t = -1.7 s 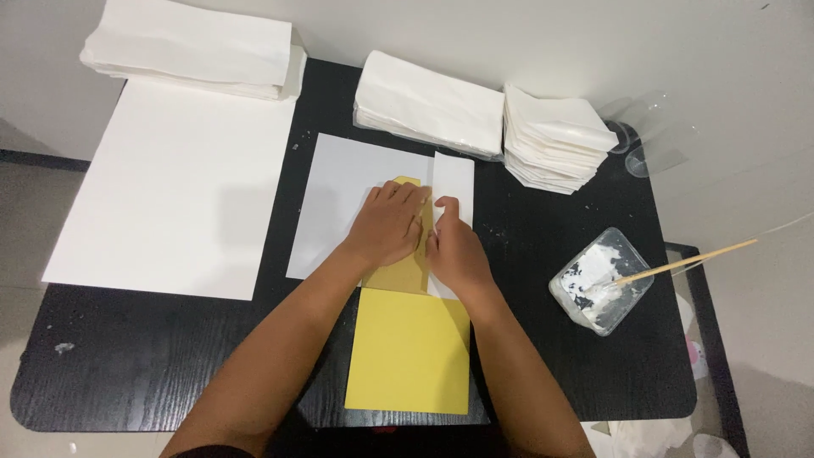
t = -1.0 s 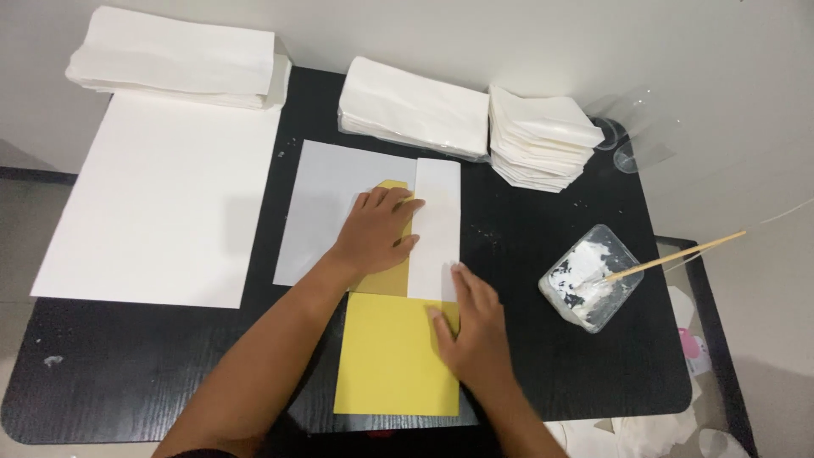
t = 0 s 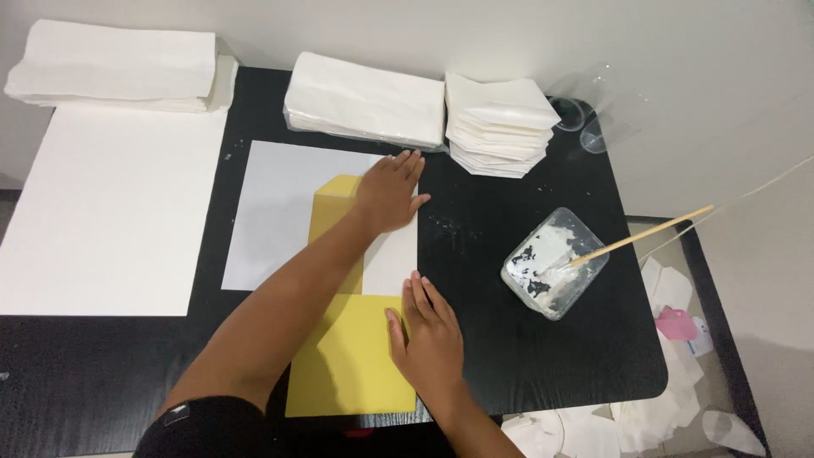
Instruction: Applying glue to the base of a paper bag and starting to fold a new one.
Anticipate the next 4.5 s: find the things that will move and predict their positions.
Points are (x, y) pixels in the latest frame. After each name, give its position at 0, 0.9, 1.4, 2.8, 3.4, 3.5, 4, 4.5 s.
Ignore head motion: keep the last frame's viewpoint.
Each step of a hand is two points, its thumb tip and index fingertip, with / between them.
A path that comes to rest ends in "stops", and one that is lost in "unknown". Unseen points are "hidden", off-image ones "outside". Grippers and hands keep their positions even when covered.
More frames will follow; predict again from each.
white paper sheet: (323, 219) (322, 219) (321, 219) (326, 220) (329, 224) (331, 224) (337, 221) (362, 226)
left hand: (430, 196)/(422, 160) (431, 202)/(425, 164) (372, 304)/(382, 288) (285, 227)/(260, 189) (262, 215)/(248, 195) (267, 212)/(259, 186) (266, 194)/(257, 183) (329, 198)/(318, 176)
right hand: (388, 314)/(405, 283) (388, 316)/(406, 284) (398, 316)/(407, 281) (363, 209)/(380, 178) (364, 210)/(382, 179) (366, 210)/(384, 181) (370, 214)/(387, 183) (372, 214)/(388, 182)

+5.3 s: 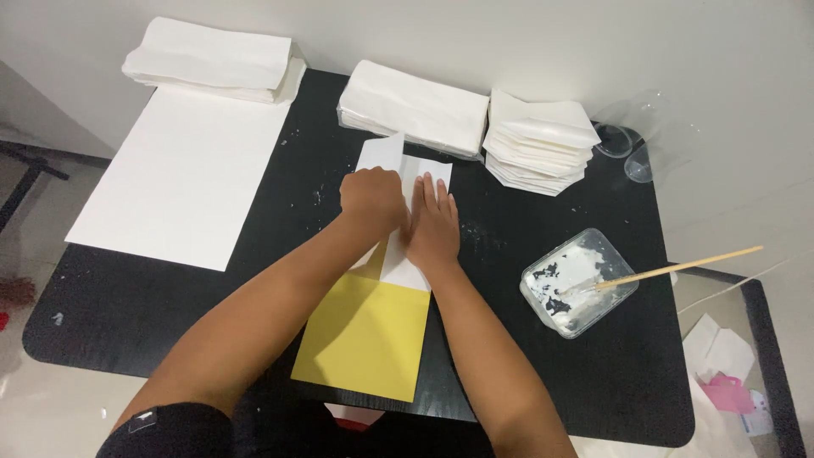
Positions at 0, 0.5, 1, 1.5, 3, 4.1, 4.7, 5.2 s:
white paper sheet: (394, 216) (394, 217) (395, 216) (391, 214) (409, 232) stops
left hand: (389, 202)/(387, 210) (404, 209)/(394, 221) (398, 212)/(396, 219) (353, 265)/(334, 237) (403, 298)/(418, 261) (401, 234)/(394, 202) (395, 243)/(389, 208) (396, 211)/(393, 180)
right hand: (405, 209)/(417, 180) (404, 214)/(417, 180) (403, 205)/(417, 179) (400, 205)/(418, 179) (426, 220)/(442, 198) stops

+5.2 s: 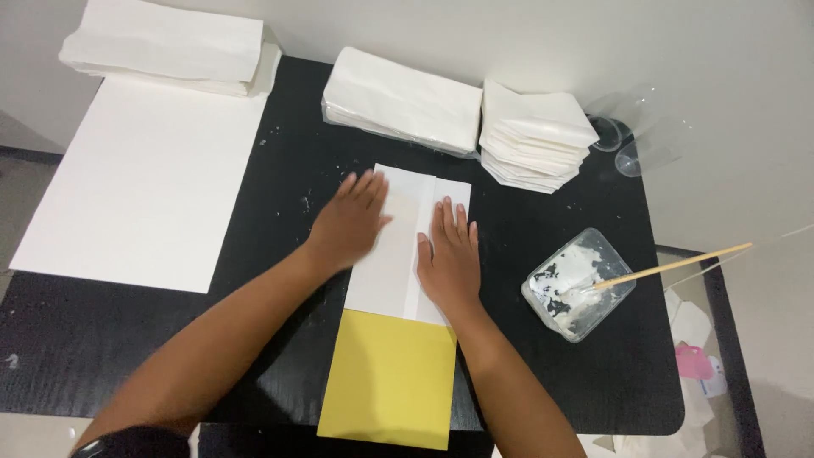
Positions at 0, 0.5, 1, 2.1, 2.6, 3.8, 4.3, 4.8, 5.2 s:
white paper sheet: (410, 244) (412, 242) (412, 245) (377, 236) stops
long wooden glue brush: (661, 268) (661, 268) (661, 268) (661, 268) (661, 268) (661, 268) (611, 252) (673, 236) outside
left hand: (391, 218)/(387, 184) (356, 346)/(353, 310) (413, 306)/(385, 253) (415, 296)/(418, 262) (426, 312)/(423, 267) (422, 311)/(437, 263) stops
right hand: (422, 234)/(438, 205) (423, 236)/(438, 203) (421, 234)/(436, 206) (426, 236)/(437, 203) (424, 232)/(439, 204) (627, 262)/(632, 265) (603, 245)/(606, 246) (652, 231)/(652, 237) (765, 273)/(760, 271)

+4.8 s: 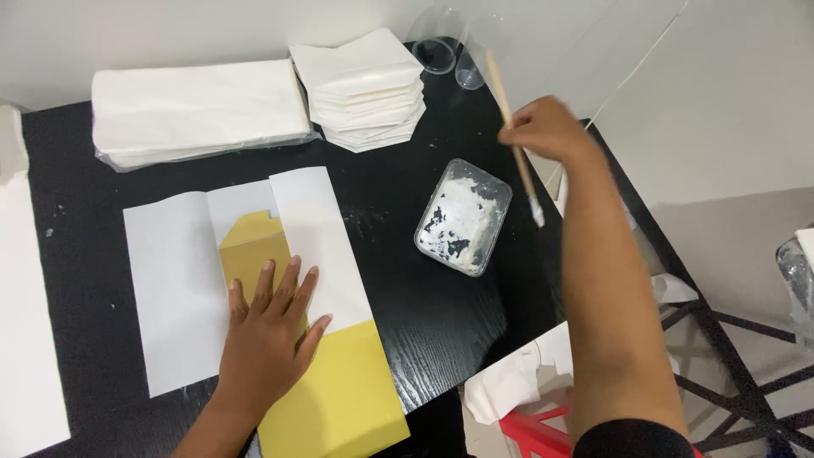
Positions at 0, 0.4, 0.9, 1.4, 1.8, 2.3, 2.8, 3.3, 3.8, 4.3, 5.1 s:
long wooden glue brush: (514, 137) (618, 124) (554, 153) (558, 154) (559, 162) (569, 178) (506, 201) hidden outside outside outside
left hand: (326, 323)/(315, 271) (325, 324)/(313, 272) (325, 323)/(312, 271) (323, 321)/(312, 269) (322, 322)/(310, 269) (321, 314)/(306, 271) (312, 300)/(272, 256) (313, 300)/(284, 255) (292, 305)/(273, 264) (235, 325)/(228, 308) (204, 347)/(204, 354)
right hand: (500, 138)/(504, 143) (589, 141)/(585, 141) (543, 180)/(534, 169) (545, 183)/(539, 171) (546, 186)/(542, 172) (582, 186)/(581, 171) (556, 171)/(567, 147) (298, 179)/(313, 149) (164, 334)/(180, 298) (164, 348)/(173, 324) (164, 357)/(164, 343)

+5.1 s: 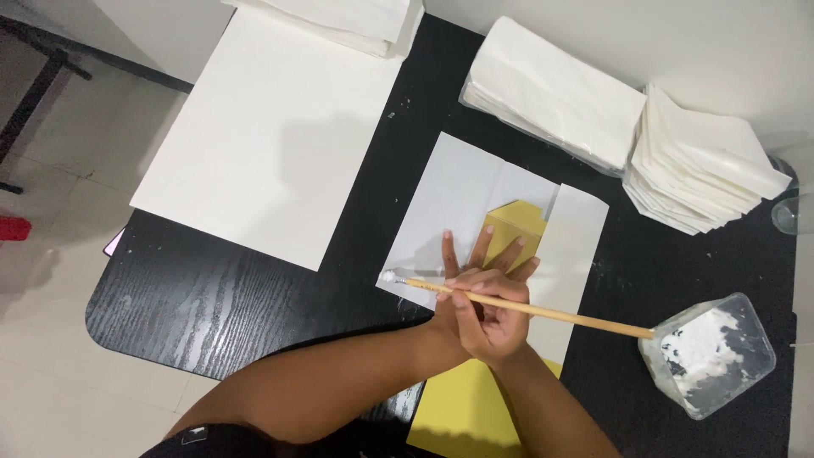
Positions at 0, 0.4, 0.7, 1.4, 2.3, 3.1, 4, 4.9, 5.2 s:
long wooden glue brush: (516, 307) (508, 307) (515, 296) (518, 292) (520, 296) (515, 315) (493, 180) (706, 189) (787, 269)
left hand: (460, 296)/(449, 299) (456, 291)/(442, 268) (455, 291)/(444, 300) (462, 287)/(449, 251) (468, 287)/(450, 279) (436, 292)/(429, 258) (516, 319)/(504, 271) (534, 320)/(530, 265) (535, 321)/(532, 265)
right hand: (452, 289)/(473, 285) (445, 293)/(465, 290) (452, 293)/(470, 288) (458, 286)/(477, 282) (459, 284)/(470, 277) (453, 299)/(460, 288) (447, 200)/(459, 196) (632, 192)/(651, 183) (740, 251)/(745, 249)

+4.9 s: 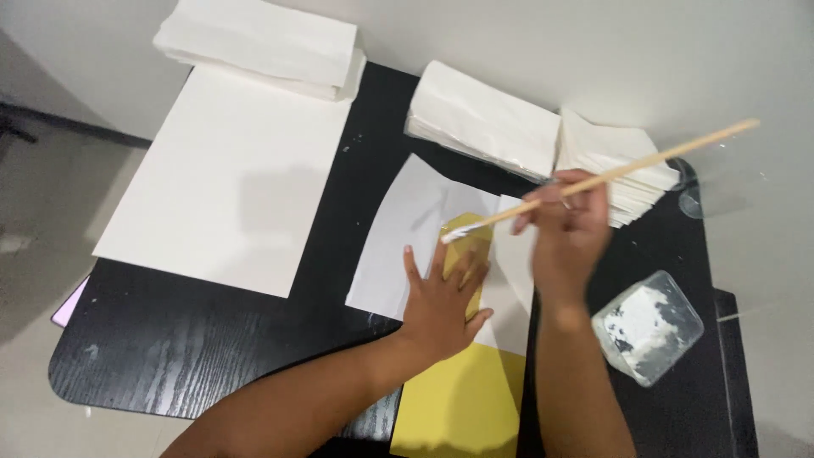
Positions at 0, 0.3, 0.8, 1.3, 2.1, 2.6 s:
long wooden glue brush: (598, 179) (667, 234) (456, 195) (447, 164) (466, 169) (450, 169)
left hand: (492, 313)/(483, 266) (493, 313)/(485, 265) (484, 313)/(471, 267) (475, 318)/(470, 271) stops
right hand: (546, 188)/(560, 180) (633, 224)/(638, 223) (418, 211)/(428, 209) (405, 186)/(417, 184) (419, 181)/(428, 179) (413, 187)/(423, 184)

